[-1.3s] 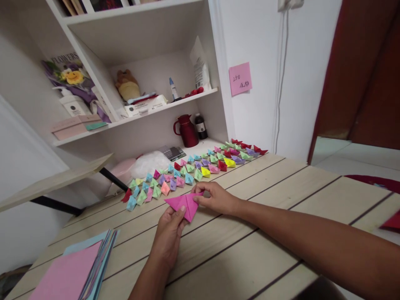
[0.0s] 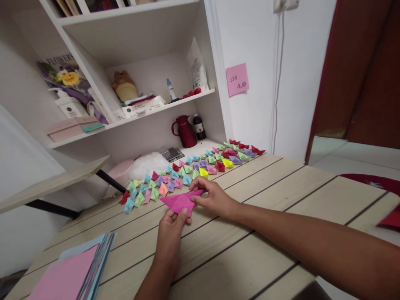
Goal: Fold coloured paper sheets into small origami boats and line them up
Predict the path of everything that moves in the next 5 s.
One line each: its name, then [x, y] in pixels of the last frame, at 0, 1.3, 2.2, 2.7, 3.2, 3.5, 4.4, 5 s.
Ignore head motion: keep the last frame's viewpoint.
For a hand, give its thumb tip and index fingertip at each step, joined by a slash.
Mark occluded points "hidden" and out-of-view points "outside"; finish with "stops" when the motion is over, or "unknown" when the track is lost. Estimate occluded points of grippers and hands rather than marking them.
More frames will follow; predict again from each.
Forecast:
bright pink folded paper: [182, 202] [188, 207] [189, 207] [190, 197] [186, 202] [188, 205] [193, 206] [196, 225]
left hand: [188, 209]/[187, 207] [193, 212]/[191, 214] [166, 203]/[175, 199] [182, 207]/[183, 210] [178, 206]/[178, 215] [179, 206]/[178, 217] [184, 209]/[184, 216] [189, 215]/[187, 210]
right hand: [193, 200]/[192, 193] [191, 211]/[198, 209] [188, 209]/[199, 208] [189, 198]/[199, 200] [194, 185]/[194, 198] [193, 187]/[188, 189] [196, 213]/[185, 195] [199, 219]/[192, 209]

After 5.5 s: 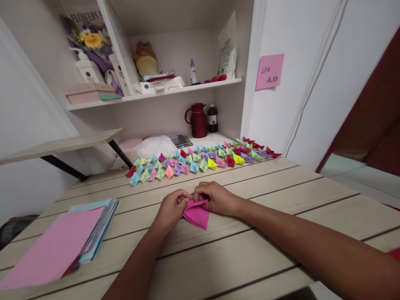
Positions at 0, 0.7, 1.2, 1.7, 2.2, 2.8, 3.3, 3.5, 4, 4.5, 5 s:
bright pink folded paper: [196, 213] [199, 216] [199, 216] [200, 213] [201, 212] [203, 213] [203, 217] [198, 203] [194, 187] [197, 189] [192, 201]
left hand: [190, 201]/[193, 199] [188, 211]/[197, 208] [188, 209]/[195, 211] [185, 205]/[191, 198] [191, 209]/[196, 198] [196, 212]/[195, 203] [199, 214]/[200, 203] [196, 202]/[194, 204] [195, 193]/[192, 190] [197, 193]/[195, 194] [181, 189]/[183, 190]
right hand: [203, 205]/[198, 204] [209, 213]/[201, 214] [202, 210]/[204, 209] [198, 209]/[204, 204] [202, 207]/[199, 195] [202, 210]/[200, 199] [206, 215]/[204, 207] [200, 206]/[194, 190] [194, 195]/[194, 189] [194, 190]/[197, 190] [197, 200]/[199, 202]

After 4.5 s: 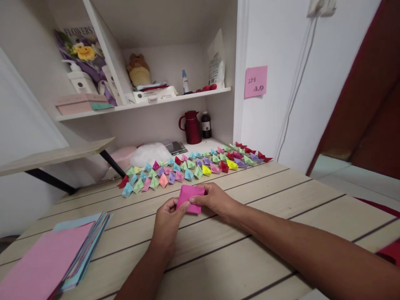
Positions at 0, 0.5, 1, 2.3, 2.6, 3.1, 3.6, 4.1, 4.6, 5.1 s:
bright pink folded paper: [191, 198] [187, 212] [190, 210] [191, 210] [191, 209] [192, 212] [189, 202] [190, 189] [184, 198] [188, 201]
left hand: [191, 203]/[189, 204] [175, 199]/[177, 200] [189, 220]/[191, 217] [186, 213]/[190, 204] [186, 214]/[186, 202] [188, 215]/[188, 211] [180, 198]/[179, 199] [181, 196]/[174, 191] [185, 200]/[184, 201] [187, 201]/[187, 207]
right hand: [188, 200]/[191, 200] [191, 210]/[194, 211] [198, 218]/[197, 214] [196, 211]/[193, 201] [194, 214]/[192, 203] [195, 218]/[195, 208] [190, 202]/[190, 191] [190, 189]/[197, 187] [187, 199]/[193, 195] [188, 201]/[187, 194]

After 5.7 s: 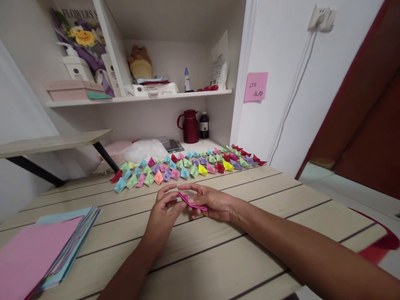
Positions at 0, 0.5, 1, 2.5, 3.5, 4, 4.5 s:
bright pink folded paper: [191, 203] [184, 205] [186, 198] [189, 203] [192, 216] [188, 217] [192, 216]
left hand: [186, 201]/[184, 195] [183, 200]/[183, 202] [181, 195]/[180, 196] [184, 199]/[184, 205] [182, 209]/[182, 205] [161, 201]/[158, 196] [186, 221]/[189, 221]
right hand: [189, 202]/[180, 190] [184, 201]/[183, 197] [183, 193]/[190, 195] [189, 197]/[184, 194] [193, 213]/[190, 210] [192, 216]/[190, 211] [189, 214]/[190, 210]

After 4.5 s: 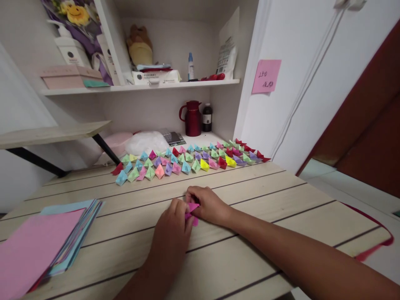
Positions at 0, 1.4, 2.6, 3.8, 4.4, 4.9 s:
bright pink folded paper: [192, 212] [193, 185] [177, 192] [187, 205] [187, 207] [187, 209]
left hand: [187, 217]/[189, 217] [162, 187]/[161, 186] [166, 192]/[167, 197] [177, 208]/[183, 206] [180, 207]/[183, 210] [178, 203]/[176, 210]
right hand: [189, 209]/[190, 205] [192, 185]/[194, 187] [191, 187]/[196, 195] [195, 206]/[187, 206] [196, 206]/[191, 206] [189, 199]/[192, 203]

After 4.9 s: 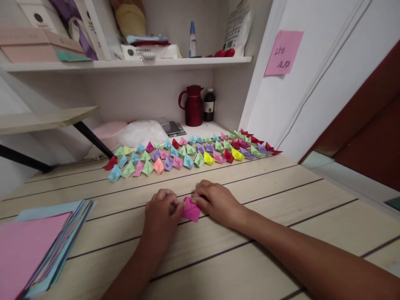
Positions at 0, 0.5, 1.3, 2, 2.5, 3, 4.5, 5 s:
bright pink folded paper: [191, 210] [190, 210] [193, 217] [191, 203] [192, 186] [188, 186] [191, 203] [189, 201]
left hand: [180, 203]/[178, 212] [180, 205]/[180, 209] [183, 207]/[181, 200] [179, 201]/[181, 205] [187, 195]/[178, 186] [191, 197]/[178, 179] [188, 209]/[191, 213] [183, 202]/[184, 209]
right hand: [193, 199]/[196, 204] [190, 200]/[195, 199] [193, 206]/[192, 204] [194, 197]/[193, 192] [194, 189]/[200, 188] [199, 189]/[197, 184] [197, 207]/[194, 206] [193, 197]/[195, 201]

